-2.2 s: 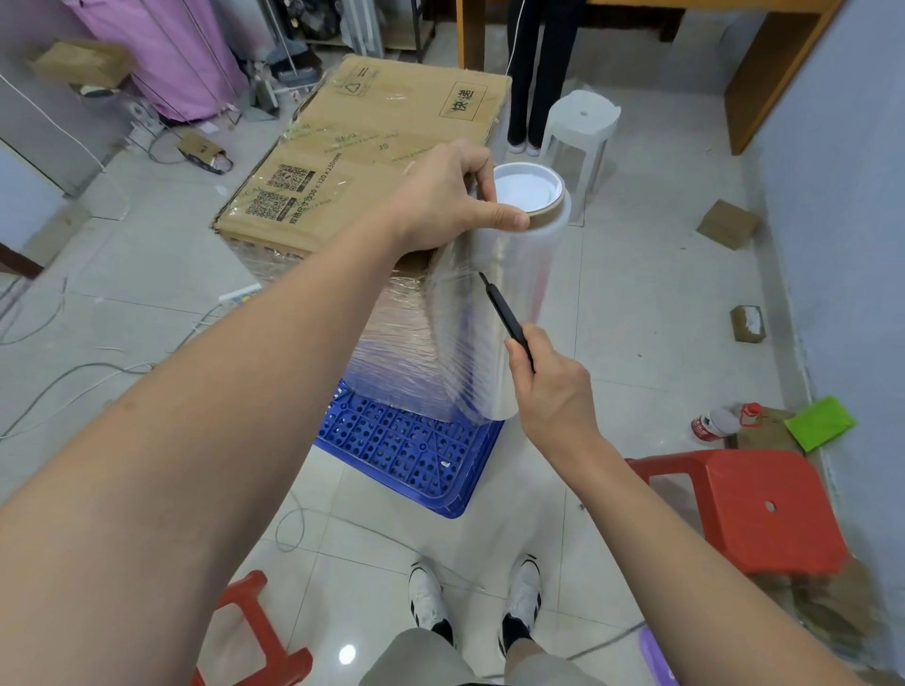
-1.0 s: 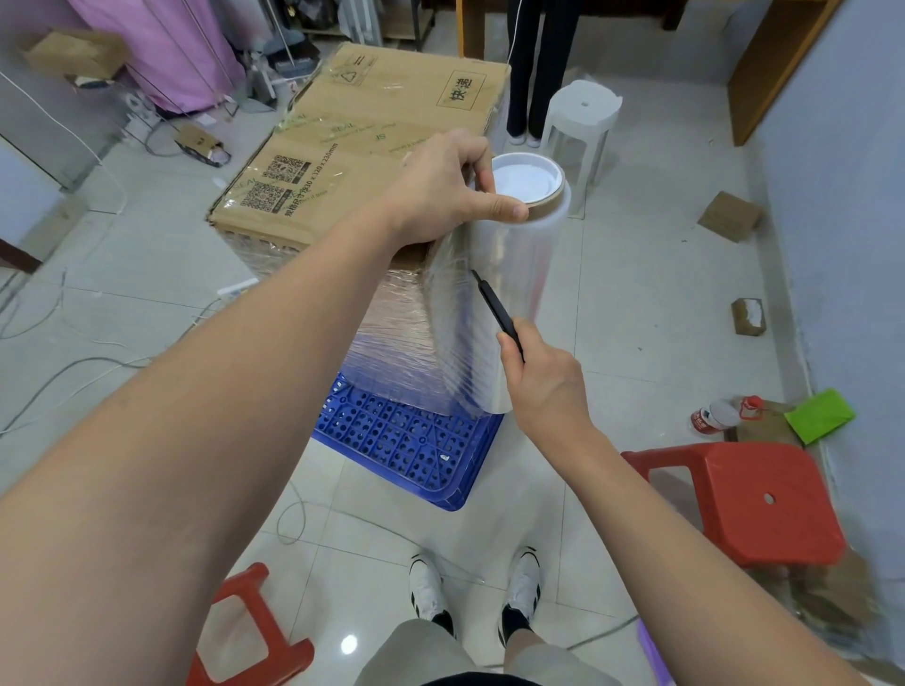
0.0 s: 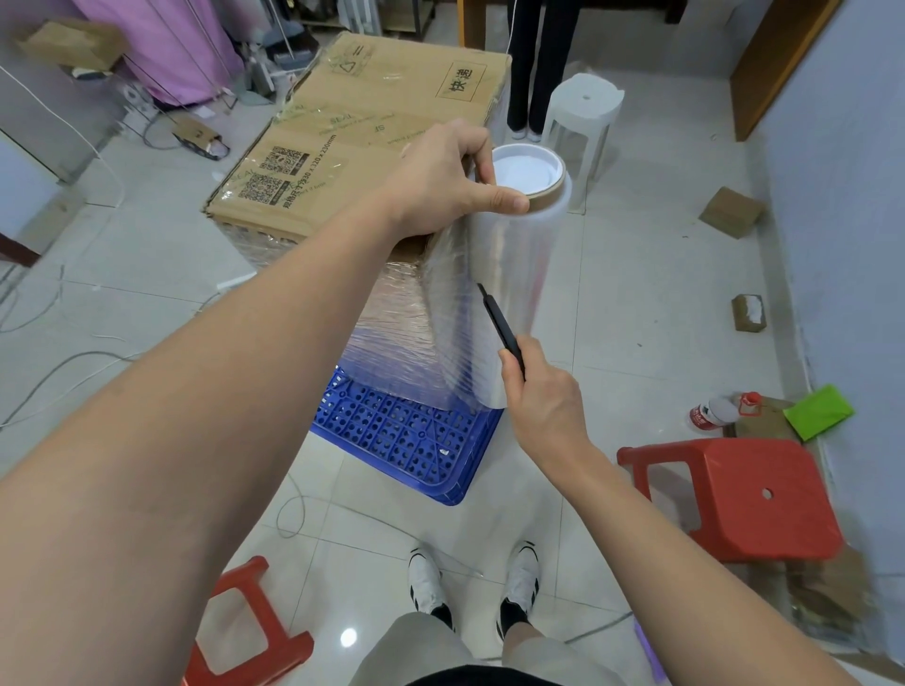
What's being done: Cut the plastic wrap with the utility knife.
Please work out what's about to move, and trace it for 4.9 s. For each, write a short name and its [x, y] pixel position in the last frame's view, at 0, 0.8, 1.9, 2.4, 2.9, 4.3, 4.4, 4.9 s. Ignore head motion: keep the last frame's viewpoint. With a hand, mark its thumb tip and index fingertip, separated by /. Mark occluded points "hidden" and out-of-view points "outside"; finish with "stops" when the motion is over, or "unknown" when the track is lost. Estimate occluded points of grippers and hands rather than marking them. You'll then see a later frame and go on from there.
black utility knife: [503, 330] [498, 338] [508, 368] [499, 357] [507, 372] [511, 400] [508, 401] [493, 381]
right hand: [507, 352]/[511, 351] [502, 357]/[504, 356] [512, 389]/[518, 394] [504, 373]/[512, 380] [515, 390]/[521, 400] [515, 417]/[524, 431] [514, 417]/[522, 431] [504, 397]/[511, 408]

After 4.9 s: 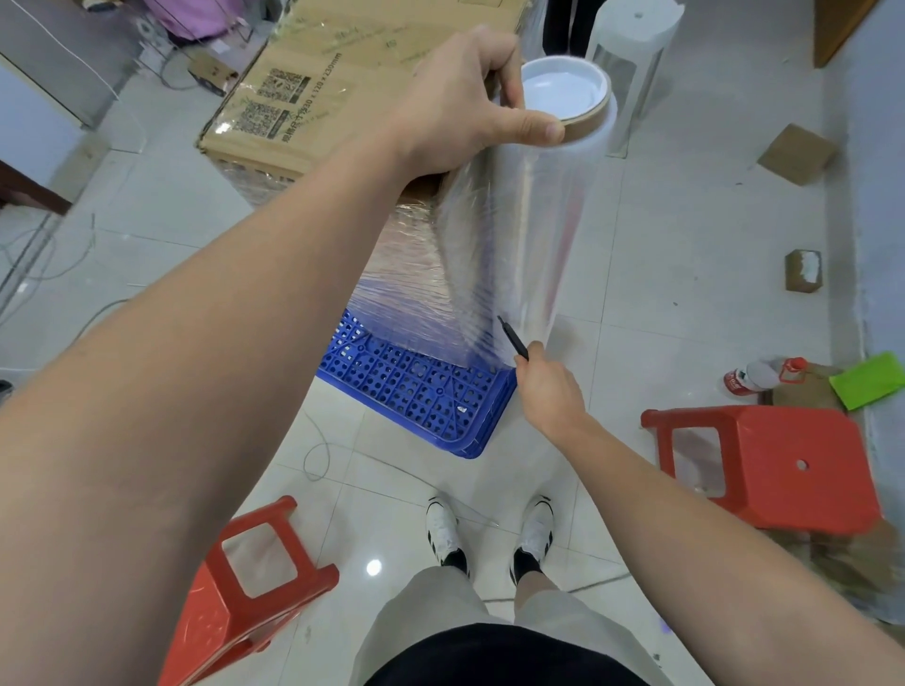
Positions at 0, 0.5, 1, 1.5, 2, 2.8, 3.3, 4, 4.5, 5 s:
black utility knife: [515, 339] [521, 359] [511, 345] [517, 370] [515, 369] [506, 368] [565, 421] [620, 301] [671, 94] [544, 20]
roll of clear plastic wrap: [544, 219] [546, 219] [543, 213] [543, 214] [540, 213] [537, 211] [534, 223] [540, 240] [542, 239] [534, 239]
left hand: [573, 131]/[512, 112] [574, 132]/[513, 110] [572, 131]/[511, 115] [569, 137]/[506, 124] [577, 127]/[514, 108] [557, 135]/[502, 120] [572, 132]/[509, 121] [575, 140]/[513, 121] [576, 133]/[517, 118] [556, 126]/[506, 92]
right hand: [525, 357]/[533, 368] [530, 374]/[537, 384] [520, 362]/[528, 368] [524, 386]/[531, 398] [524, 385]/[530, 395] [511, 382]/[517, 386] [561, 432]/[564, 447] [627, 321]/[613, 315] [588, 195]/[613, 136] [517, 196]/[529, 51]

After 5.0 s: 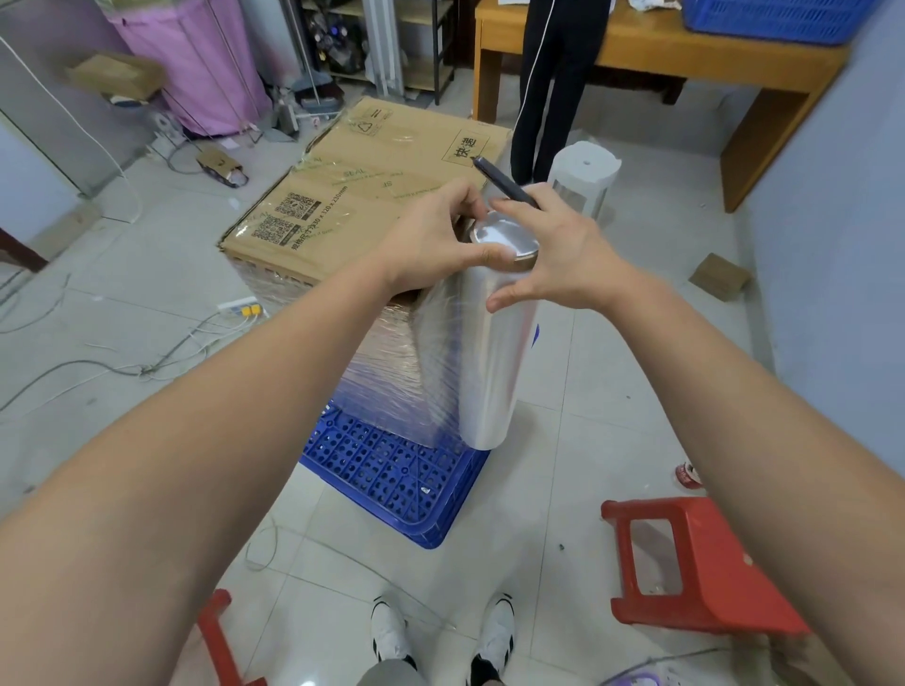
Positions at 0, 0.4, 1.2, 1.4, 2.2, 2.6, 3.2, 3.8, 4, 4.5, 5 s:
black utility knife: [506, 185] [498, 189] [511, 175] [511, 173] [520, 168] [512, 166] [550, 155] [531, 309] [519, 324] [504, 313] [501, 313]
roll of clear plastic wrap: [496, 337] [496, 336] [496, 328] [495, 326] [500, 322] [497, 322] [503, 318] [503, 315] [504, 313] stops
left hand: [514, 256]/[477, 227] [468, 236]/[445, 202] [446, 253]/[440, 204] [445, 252]/[439, 204] [444, 253]/[440, 206] [444, 255]/[454, 204] [453, 255]/[500, 208] [453, 254]/[499, 206] [454, 253]/[499, 206] [460, 248]/[503, 203] [460, 249]/[504, 204]
right hand: [483, 303]/[495, 200] [479, 301]/[484, 204] [483, 281]/[496, 198] [484, 277]/[498, 195] [491, 269]/[506, 188] [482, 272]/[496, 190] [550, 197]/[535, 180] [541, 337]/[520, 318] [523, 343]/[520, 351] [499, 329]/[519, 348] [499, 329]/[517, 345]

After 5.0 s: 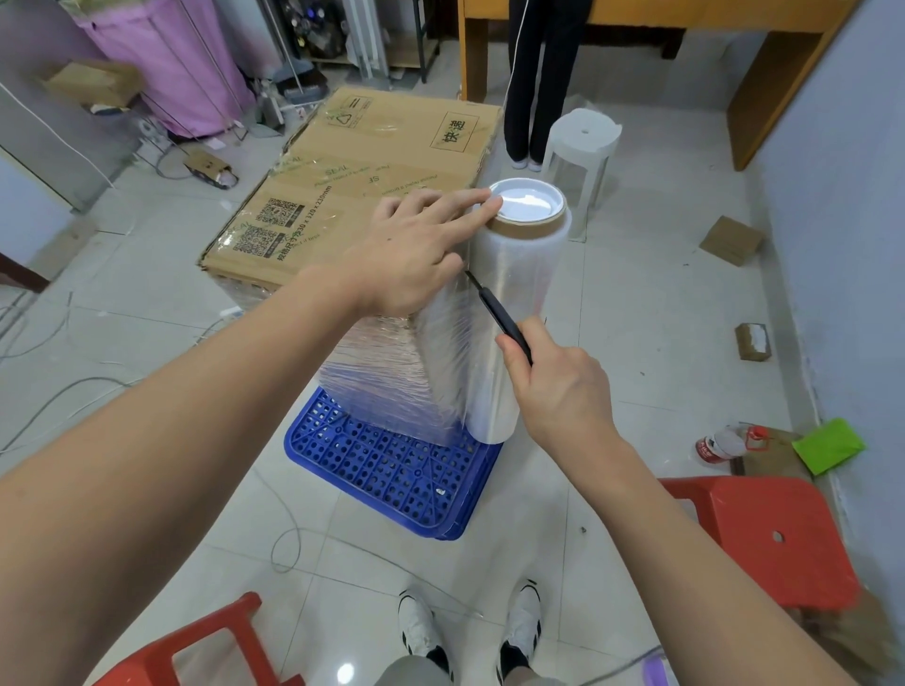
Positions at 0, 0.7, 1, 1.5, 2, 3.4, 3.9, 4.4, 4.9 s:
black utility knife: [503, 318] [492, 324] [496, 335] [494, 328] [512, 368] [499, 365] [485, 368] [487, 367] [485, 376]
left hand: [452, 253]/[497, 198] [453, 254]/[493, 194] [489, 242]/[488, 206] [515, 236]/[487, 212] [512, 233]/[480, 209] stops
right hand: [502, 336]/[523, 350] [490, 341]/[509, 357] [496, 351]/[514, 366] [492, 343]/[510, 356] [512, 385]/[527, 399] [499, 385]/[513, 397] [492, 387]/[505, 394] [491, 385]/[504, 393] [493, 393]/[504, 398]

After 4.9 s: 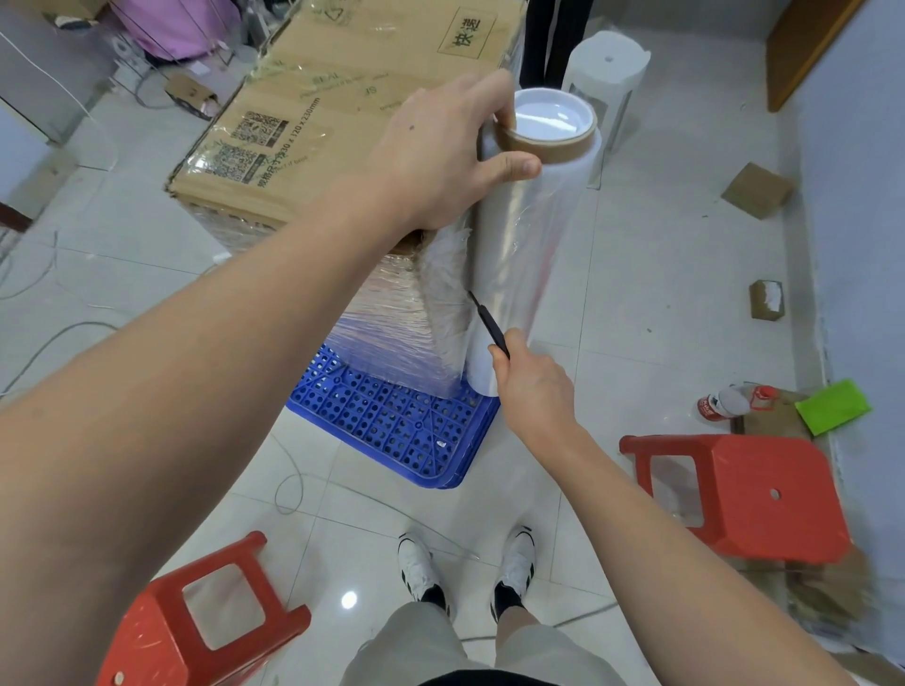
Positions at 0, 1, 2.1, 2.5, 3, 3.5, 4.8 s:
black utility knife: [492, 327] [489, 338] [484, 337] [479, 341] [489, 346] [485, 335] [495, 384]
right hand: [501, 345]/[513, 350] [492, 357]/[499, 366] [488, 354]/[499, 372] [481, 355]/[488, 375] [487, 362]/[491, 383] [487, 346]/[494, 371] [494, 402]/[496, 418]

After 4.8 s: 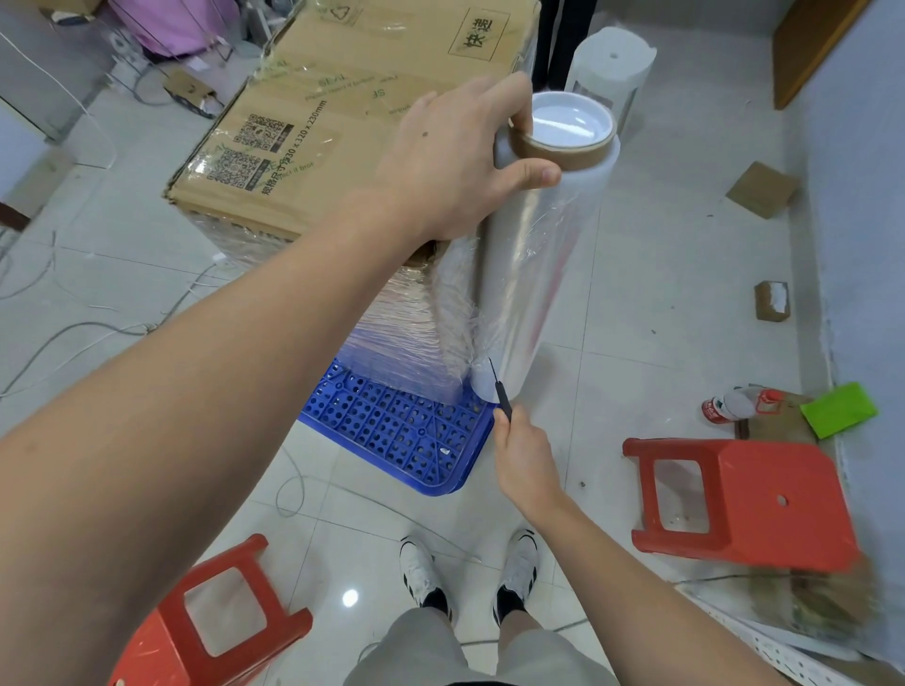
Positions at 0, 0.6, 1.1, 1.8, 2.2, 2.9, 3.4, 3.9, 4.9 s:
black utility knife: [502, 395] [488, 383] [494, 388] [484, 399] [481, 385] [514, 414] [487, 388] [488, 402] [493, 411]
right hand: [500, 413]/[503, 430] [490, 398]/[498, 414] [495, 403]/[500, 422] [482, 411]/[483, 420] [486, 399]/[494, 404] [509, 429]/[509, 448] [489, 399]/[494, 412] [491, 414]/[493, 421] [491, 419]/[491, 431]

